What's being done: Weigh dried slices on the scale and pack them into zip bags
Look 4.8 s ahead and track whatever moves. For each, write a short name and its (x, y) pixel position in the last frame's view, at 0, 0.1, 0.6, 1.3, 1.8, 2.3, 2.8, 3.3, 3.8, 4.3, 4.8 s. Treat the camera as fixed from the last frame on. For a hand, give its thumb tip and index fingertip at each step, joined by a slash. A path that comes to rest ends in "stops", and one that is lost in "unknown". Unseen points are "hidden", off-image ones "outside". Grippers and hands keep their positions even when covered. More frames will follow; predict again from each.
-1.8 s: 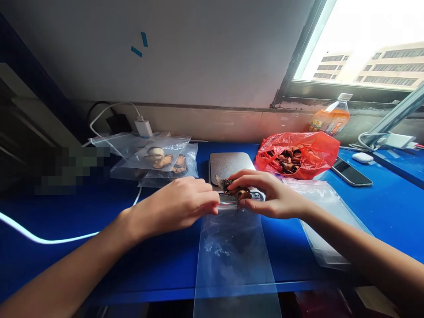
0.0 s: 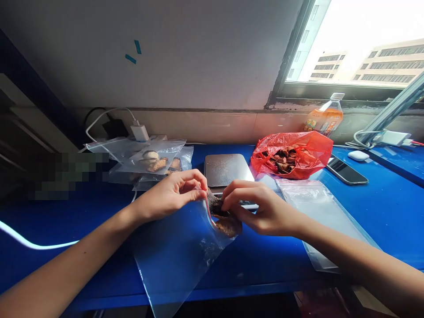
clear zip bag with red seal: (182, 247) (181, 247) (179, 254) (182, 252) (216, 229) (228, 241) (230, 235) (227, 227) (220, 214) (222, 220) (224, 230)
bunch of dried slices: (224, 215) (223, 214) (225, 220) (225, 222) (223, 178) (229, 192) (230, 198) (228, 198) (223, 207) (228, 215) (230, 229)
left hand: (211, 192)/(205, 194) (212, 192)/(206, 193) (213, 198)/(214, 192) (217, 190)/(211, 191) (204, 171)/(201, 168) (215, 191)/(216, 183) (217, 202)/(215, 203) (214, 196)/(214, 202) (203, 173)/(205, 179) (201, 176)/(198, 183) (203, 181)/(198, 190)
right hand: (235, 211)/(224, 216) (230, 213)/(217, 210) (225, 216)/(218, 220) (222, 212)/(219, 212) (236, 187)/(231, 179) (226, 202)/(226, 186) (232, 202)/(227, 199) (229, 201)/(228, 194) (244, 172)/(247, 169) (247, 178)/(244, 168) (244, 182)/(239, 171)

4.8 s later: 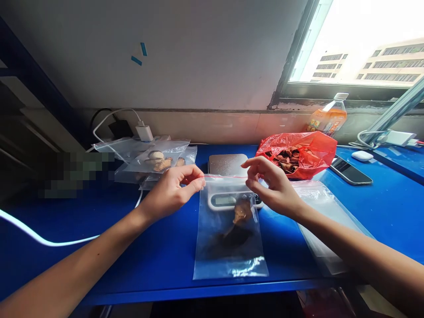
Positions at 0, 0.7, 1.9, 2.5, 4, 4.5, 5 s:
clear zip bag with red seal: (230, 228) (241, 264) (207, 243) (175, 177) (169, 158) (172, 158) (173, 157)
bunch of dried slices: (236, 226) (256, 278) (225, 250) (190, 188) (185, 171) stops
dark triangular dried slice: hidden hidden hidden hidden hidden (274, 152) (258, 164)
left hand: (208, 180)/(203, 188) (228, 211)/(228, 218) (204, 181)/(198, 198) (150, 139)/(155, 148) (184, 159)/(187, 159) (187, 163)/(189, 162) (188, 164)/(191, 163)
right hand: (249, 181)/(244, 170) (234, 213)/(224, 202) (234, 199)/(228, 184) (247, 177)/(239, 173) unknown

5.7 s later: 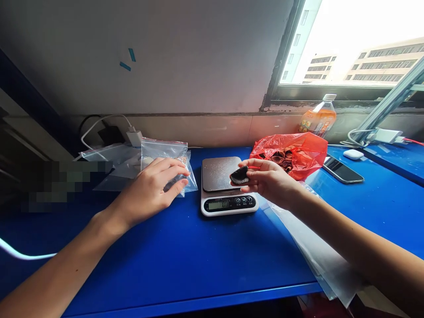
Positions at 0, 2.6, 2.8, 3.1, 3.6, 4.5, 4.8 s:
clear zip bag with red seal: (164, 165) (172, 168) (171, 164) (164, 154) (149, 158) (145, 159) (148, 155)
bunch of dried slices: hidden (184, 176) (180, 173) (175, 155) (161, 156) (161, 152) (160, 150)
dark triangular dried slice: (240, 176) (231, 171) stops
pale dried slice: hidden hidden hidden (275, 152) (251, 157) (217, 165) (217, 165)
left hand: (187, 179)/(190, 176) (188, 185)/(190, 168) (181, 180)/(182, 162) (165, 162)/(176, 155) (162, 162)/(158, 143) (178, 179)/(176, 157) (190, 177)/(191, 161)
right hand: (245, 175)/(241, 165) (281, 164)/(279, 167) (283, 164)/(281, 168) (277, 153)/(275, 157) (253, 162)/(251, 166) (249, 146)/(242, 147) (293, 154)/(288, 155)

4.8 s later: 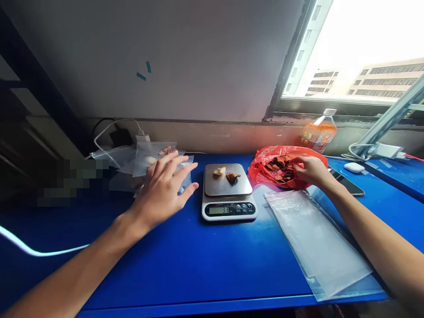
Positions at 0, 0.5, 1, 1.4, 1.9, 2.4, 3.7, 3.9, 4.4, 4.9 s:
tan-brown dried slice: hidden hidden (280, 160) (263, 168) (236, 170) stops
left hand: (194, 182)/(196, 167) (199, 186)/(205, 183) (199, 188)/(205, 186) (202, 191)/(209, 191) (202, 193)/(209, 191) (203, 192)/(209, 190) (206, 201)/(214, 198) (207, 203)/(215, 199) stops
right hand: (294, 166)/(290, 166) (283, 162)/(286, 169) (282, 162)/(280, 163) (264, 164)/(262, 164) (261, 156)/(260, 154) (293, 162)/(295, 161) (296, 166)/(288, 162) (289, 171)/(285, 172) (290, 166)/(287, 168) (281, 168)/(283, 173)

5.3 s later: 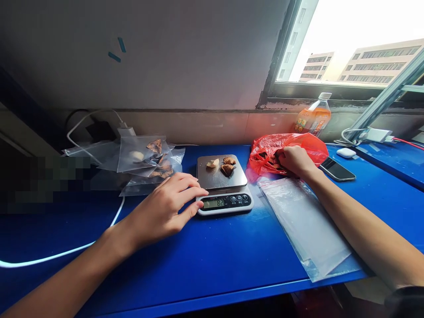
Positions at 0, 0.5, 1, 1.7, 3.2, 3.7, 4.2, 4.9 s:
grey-brown dried slice: hidden hidden hidden (265, 158) (215, 177) stops
small brown dried slice: hidden hidden (279, 187) (279, 187) (283, 182) (283, 164) hidden hidden
clear zip bag with red seal: (301, 223) (301, 223) (301, 223) (301, 223) (301, 223) (301, 223) (301, 223) (310, 226)
left hand: (200, 201)/(208, 197) (199, 201)/(206, 195) (198, 201)/(206, 196) (198, 202)/(205, 197) (195, 191)/(200, 187) (193, 193)/(200, 189) (196, 196)/(202, 191) (196, 195)/(203, 191)

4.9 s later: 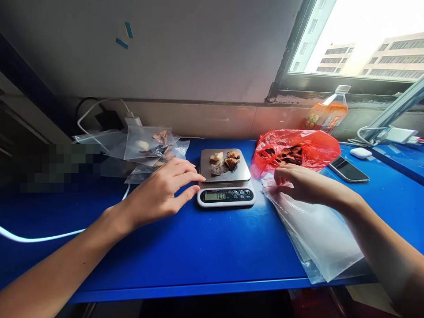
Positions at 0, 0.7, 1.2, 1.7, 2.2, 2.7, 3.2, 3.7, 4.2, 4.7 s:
clear zip bag with red seal: (313, 224) (313, 222) (303, 225) (223, 266) (221, 275) (230, 282) (233, 268) (246, 265) (206, 267) (200, 257)
left hand: (197, 186)/(204, 183) (196, 187)/(204, 183) (197, 190)/(207, 185) (222, 208)/(225, 207) (222, 216)/(223, 221) (224, 234)/(227, 246) (223, 237)/(228, 243) (230, 238)/(233, 249) (216, 224)/(213, 236) (203, 209)/(206, 215)
right hand: (273, 188)/(281, 190) (271, 185)/(280, 187) (266, 187)/(269, 189) (238, 214)/(232, 209) (234, 229)/(230, 231) (241, 248)/(248, 252) (251, 248)/(239, 239) (242, 226)/(242, 227) (240, 240)/(221, 230) (241, 171)/(237, 164)

